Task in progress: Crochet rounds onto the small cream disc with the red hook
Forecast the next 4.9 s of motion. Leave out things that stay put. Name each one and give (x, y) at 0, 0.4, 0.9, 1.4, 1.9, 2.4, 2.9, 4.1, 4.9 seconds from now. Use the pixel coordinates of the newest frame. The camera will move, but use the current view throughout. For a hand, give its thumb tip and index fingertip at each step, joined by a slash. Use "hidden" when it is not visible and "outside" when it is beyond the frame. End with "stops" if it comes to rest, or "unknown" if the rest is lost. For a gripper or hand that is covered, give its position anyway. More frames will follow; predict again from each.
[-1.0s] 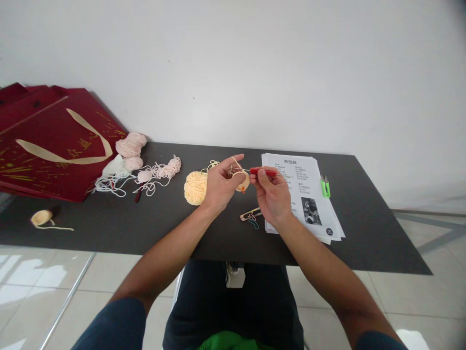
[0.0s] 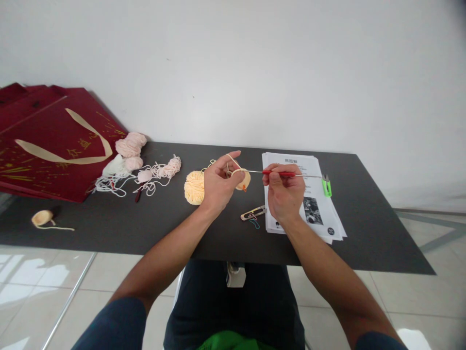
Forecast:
red-handled crochet hook: (279, 174) (274, 179) (262, 186) (260, 184) (269, 171) (277, 173) (271, 168) (269, 171) (277, 172)
small cream crocheted disc with orange marker: (243, 180) (240, 178) (238, 173) (241, 171) (244, 175) (238, 179) (243, 177) (240, 180) (228, 183)
left hand: (246, 172)/(240, 153) (243, 170)/(235, 152) (236, 165)/(229, 153) (241, 165)/(231, 153) (245, 170)/(240, 152) (240, 171)/(241, 154) (246, 173)/(245, 162) (247, 173)/(245, 156) (236, 177)/(242, 167)
right hand: (272, 171)/(275, 172) (265, 174)/(269, 175) (254, 183)/(255, 180) (250, 183)/(252, 178) (263, 170)/(264, 169) (266, 172)/(271, 172) (268, 166)/(271, 167) (263, 170)/(267, 169) (270, 172)/(274, 171)

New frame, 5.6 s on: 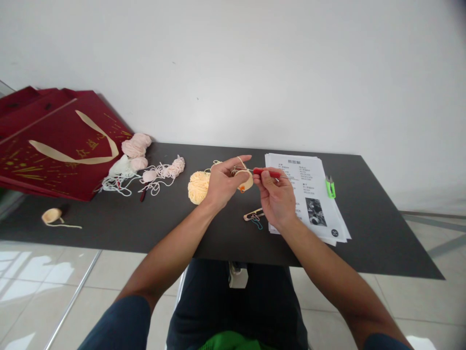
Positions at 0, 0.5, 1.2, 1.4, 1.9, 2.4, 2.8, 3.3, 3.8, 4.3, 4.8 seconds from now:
red-handled crochet hook: (266, 172) (270, 172) (284, 173) (283, 174) (273, 183) (265, 187) (271, 177) (280, 175) (281, 177) (280, 176) (274, 170)
small cream crocheted disc with orange marker: (245, 181) (244, 180) (246, 179) (246, 179) (242, 176) (246, 173) (246, 174) (240, 177) (238, 180) (234, 183) (245, 179)
left hand: (251, 173)/(250, 157) (248, 173)/(246, 154) (248, 171)/(243, 153) (248, 171)/(242, 154) (241, 168)/(237, 156) (246, 166)/(236, 153) (246, 168)/(242, 151) (243, 170)/(243, 155) (244, 173)/(245, 159) (239, 180)/(248, 166) (250, 173)/(247, 166)
right hand: (264, 171)/(265, 171) (267, 170)/(270, 170) (275, 172)/(281, 171) (273, 173)/(279, 173) (264, 180)/(267, 178) (257, 185)/(257, 179) (262, 176)/(264, 172) (268, 173)/(274, 174) (269, 175)/(276, 175) (270, 176)/(276, 176) (271, 168)/(273, 169)

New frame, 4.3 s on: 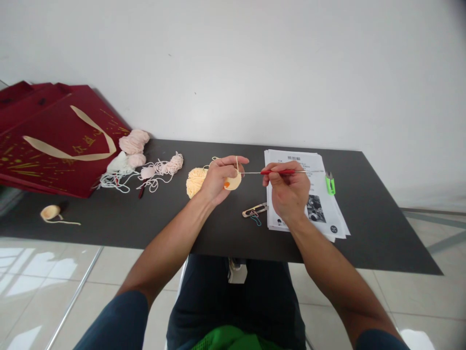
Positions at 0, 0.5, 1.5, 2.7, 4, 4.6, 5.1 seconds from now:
red-handled crochet hook: (279, 172) (273, 166) (262, 183) (277, 170) (275, 171) (269, 167) (270, 167)
small cream crocheted disc with orange marker: (232, 180) (243, 176) (243, 172) (230, 179) (228, 182) (244, 174) (239, 174)
left hand: (238, 176)/(246, 162) (248, 170)/(246, 162) (246, 161)/(241, 150) (237, 175)/(246, 164) (235, 175)/(242, 171) (251, 169)/(250, 166) (247, 168)/(245, 156)
right hand: (268, 172)/(275, 172) (270, 163)/(272, 165) (253, 182)/(251, 175) (273, 168)/(277, 169) (273, 169)/(276, 170) (269, 162)/(270, 166) (270, 162)/(270, 167)

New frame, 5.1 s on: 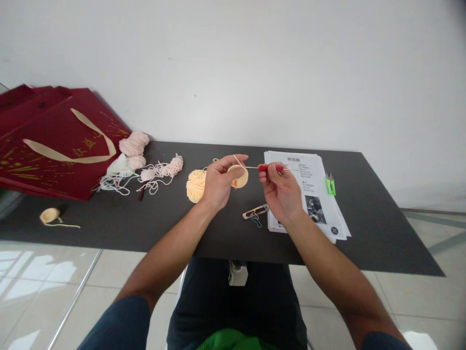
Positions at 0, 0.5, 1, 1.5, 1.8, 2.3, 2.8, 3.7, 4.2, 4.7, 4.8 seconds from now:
red-handled crochet hook: (270, 168) (280, 168) (283, 170) (281, 179) (276, 170) (276, 169) (281, 170) (283, 176) (286, 170) (282, 168) (281, 167)
small cream crocheted disc with orange marker: (239, 176) (238, 182) (232, 186) (239, 180) (237, 177) (234, 180) (232, 184) (229, 192) (234, 181) (237, 174) (237, 174)
left hand: (247, 170)/(246, 157) (246, 176)/(249, 160) (242, 179)/(251, 167) (248, 172)/(246, 157) (245, 170)/(240, 153) (242, 171)/(242, 160) (244, 177)/(249, 170) (242, 186)/(247, 181) (245, 174)/(244, 169) (242, 167)/(235, 163) (242, 167)/(236, 164)
right hand: (270, 163)/(270, 169) (277, 165)/(281, 167) (282, 169)/(283, 169) (272, 177)/(279, 178) (274, 167)/(276, 166) (275, 166)/(278, 168) (283, 169)/(284, 169) (277, 179)/(285, 176) (283, 171)/(287, 169) (277, 168)/(283, 166) (277, 166)/(283, 164)

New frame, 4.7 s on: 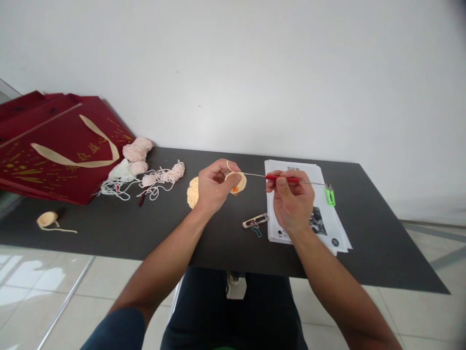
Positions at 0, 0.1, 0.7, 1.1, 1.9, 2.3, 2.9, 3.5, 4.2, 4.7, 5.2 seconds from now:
red-handled crochet hook: (282, 179) (282, 178) (282, 177) (272, 195) (284, 184) (284, 184) (283, 184) (282, 185) (272, 178) (273, 177) (277, 178)
left hand: (243, 176)/(237, 172) (243, 176)/(237, 173) (243, 177)/(239, 173) (241, 173)/(238, 169) (243, 175)/(235, 157) (243, 175)/(237, 160) (245, 175)/(239, 165) (243, 175)/(239, 167) (247, 178)/(240, 163) (244, 177)/(237, 156) (243, 175)/(236, 159)
right hand: (278, 178)/(283, 176) (278, 176)/(283, 174) (277, 176)/(282, 175) (259, 196)/(262, 192) (277, 182)/(282, 180) (277, 183)/(282, 180) (277, 183)/(281, 181) (274, 184)/(279, 183) (272, 174)/(273, 176) (272, 173)/(272, 175) (273, 176)/(277, 176)

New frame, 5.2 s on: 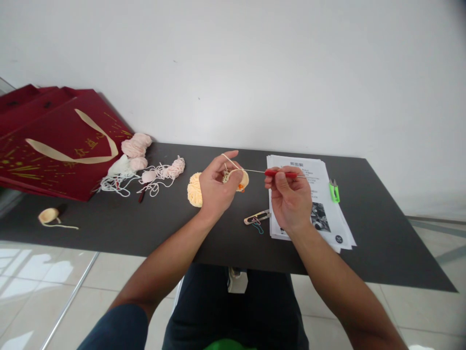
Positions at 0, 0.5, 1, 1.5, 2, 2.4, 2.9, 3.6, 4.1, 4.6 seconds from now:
red-handled crochet hook: (280, 174) (280, 176) (274, 176) (283, 175) (283, 182) (272, 193) (265, 193) (288, 176) (281, 190) (292, 177)
left hand: (245, 170)/(237, 154) (244, 171)/(236, 155) (247, 170)/(227, 143) (248, 172)/(230, 144) (246, 172)/(230, 145) (242, 167)/(224, 148) (244, 165)/(228, 148) (251, 179)/(234, 147) (246, 176)/(230, 144) (249, 180)/(242, 147)
right hand: (277, 172)/(281, 171) (275, 175)/(279, 173) (272, 174)/(274, 172) (278, 174)/(282, 174) (275, 180)/(281, 179) (262, 191)/(262, 188) (257, 194)/(255, 186) (278, 176)/(284, 175) (269, 188)/(269, 192) (285, 176)/(289, 175)

